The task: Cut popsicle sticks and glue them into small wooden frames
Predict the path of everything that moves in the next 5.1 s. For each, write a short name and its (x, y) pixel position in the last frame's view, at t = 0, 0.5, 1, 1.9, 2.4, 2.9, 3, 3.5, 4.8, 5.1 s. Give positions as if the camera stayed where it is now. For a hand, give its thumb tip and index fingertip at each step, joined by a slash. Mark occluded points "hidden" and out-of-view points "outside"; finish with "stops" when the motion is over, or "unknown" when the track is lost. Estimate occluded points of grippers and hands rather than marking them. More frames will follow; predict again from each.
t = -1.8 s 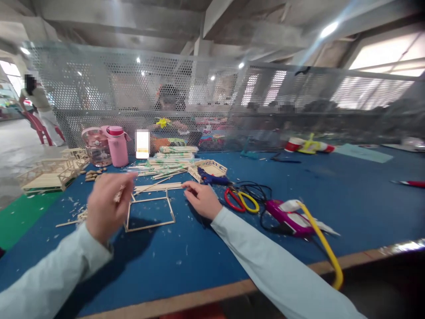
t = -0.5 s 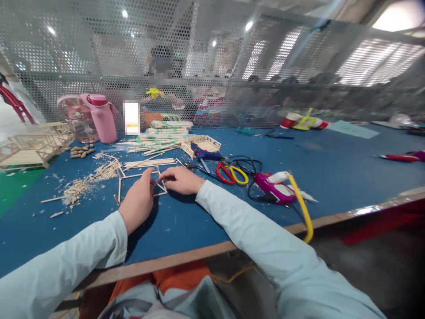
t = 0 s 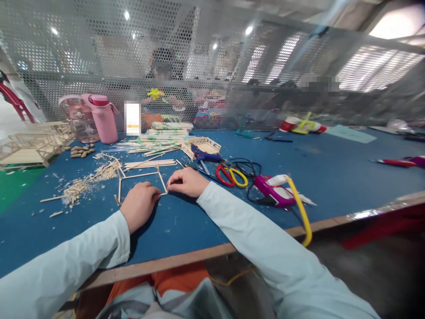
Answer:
right hand: (168, 188)/(167, 190) (164, 194)/(165, 196) (163, 194)/(166, 195) (163, 194)/(164, 194) (172, 185)/(163, 188) (171, 186)/(163, 190) (171, 186)/(163, 190) (175, 185)/(164, 180) (163, 193)/(166, 195) (165, 194)/(166, 178)

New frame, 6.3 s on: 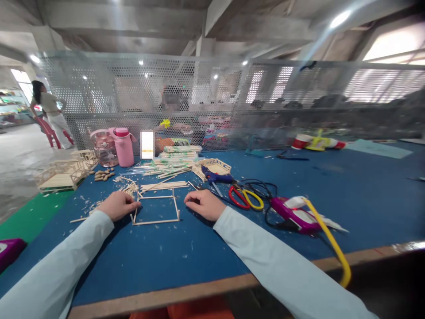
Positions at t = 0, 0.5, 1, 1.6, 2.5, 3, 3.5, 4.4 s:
rectangular wooden stick frame: (156, 209) (166, 209) stops
left hand: (141, 203)/(132, 213) (148, 210)/(140, 218) (146, 212)/(148, 212) (147, 211)/(151, 214) (149, 213)/(148, 220) (150, 215)/(152, 220) (148, 218)/(151, 220) (143, 202)/(152, 193)
right hand: (187, 204)/(185, 206) (194, 203)/(192, 201) (195, 200)/(195, 199) (186, 195)/(185, 198) (195, 211)/(185, 213) (199, 212)/(190, 206) (193, 213)/(193, 213) (188, 212)/(183, 213)

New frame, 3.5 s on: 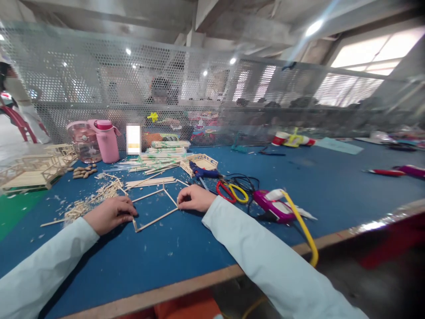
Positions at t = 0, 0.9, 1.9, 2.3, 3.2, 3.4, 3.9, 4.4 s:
short wooden stick: (182, 183) (182, 183) (182, 183) (182, 183) (181, 181) (180, 182) (188, 182) (180, 211)
left hand: (134, 215)/(137, 217) (126, 199)/(135, 189) (158, 219)/(162, 222) (157, 219)/(162, 223) (142, 192)/(151, 182) (102, 166)/(102, 158) (148, 211)/(154, 207) (159, 219)/(159, 222)
right hand: (179, 208)/(180, 208) (176, 207)/(170, 208) (171, 217)/(166, 212) (170, 219)/(170, 218) (182, 183)/(182, 186) (177, 179)/(180, 182) (184, 185)/(183, 178) (178, 206)/(177, 206)

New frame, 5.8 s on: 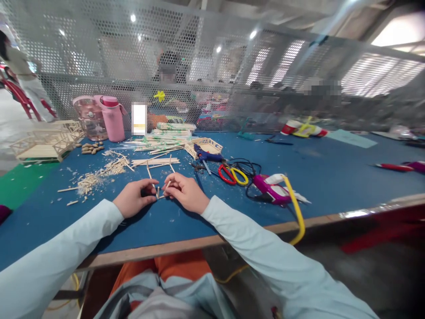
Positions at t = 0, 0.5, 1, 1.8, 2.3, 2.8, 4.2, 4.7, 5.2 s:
short wooden stick: (167, 185) (163, 187) (161, 191) (160, 189) (160, 187) (160, 188) (171, 187) (171, 191) (170, 192)
left hand: (156, 198)/(159, 185) (158, 198)/(158, 198) (158, 197)/(158, 199) (160, 198)/(158, 196) (161, 189)/(160, 190) (159, 190)/(161, 189) (133, 178)/(137, 177) (64, 190)/(64, 193) (104, 158)/(101, 161)
right hand: (165, 189)/(165, 186) (163, 191)/(162, 186) (162, 194)/(159, 196) (161, 193)/(160, 196) (161, 193)/(161, 195) (162, 193)/(161, 195) (171, 188)/(171, 192) (172, 194)/(172, 199) (171, 195)/(171, 200)

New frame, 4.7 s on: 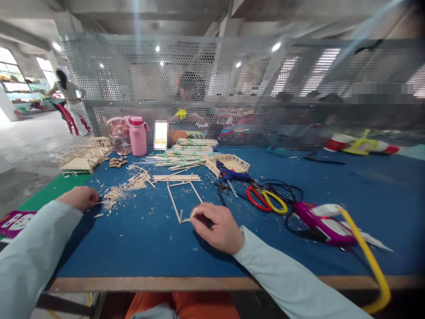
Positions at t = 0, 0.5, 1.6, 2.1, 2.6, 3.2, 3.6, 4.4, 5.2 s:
left hand: (91, 201)/(91, 204) (127, 172)/(124, 174) (142, 169)/(142, 164) (135, 151)/(134, 156) (142, 158)/(141, 159) (139, 169)/(136, 167) unknown
right hand: (194, 218)/(194, 224) (193, 220)/(193, 226) (192, 223)/(192, 228) (191, 224)/(190, 228) stops

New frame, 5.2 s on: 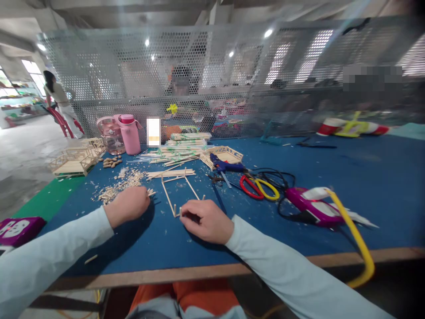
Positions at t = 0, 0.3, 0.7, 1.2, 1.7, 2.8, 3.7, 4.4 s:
short wooden stick: (181, 213) (185, 210) (198, 209) (192, 213) (207, 198) (198, 204) (176, 185) (170, 191)
bunch of short wooden sticks: (151, 193) (150, 201) (148, 202) (148, 202) (148, 202) (148, 202) hidden hidden
left hand: (146, 197)/(141, 204) (150, 202)/(141, 202) (145, 196)/(139, 194) (167, 202)/(171, 203) (184, 200)/(183, 202) (127, 202)/(122, 205) (172, 178)/(171, 182) (171, 185)/(171, 178)
right hand: (183, 218)/(181, 220) (188, 213)/(187, 216) (197, 212)/(199, 215) (200, 219)/(200, 223) (206, 204)/(209, 208) (198, 210)/(200, 213) (174, 196)/(176, 188) (171, 203)/(172, 198)

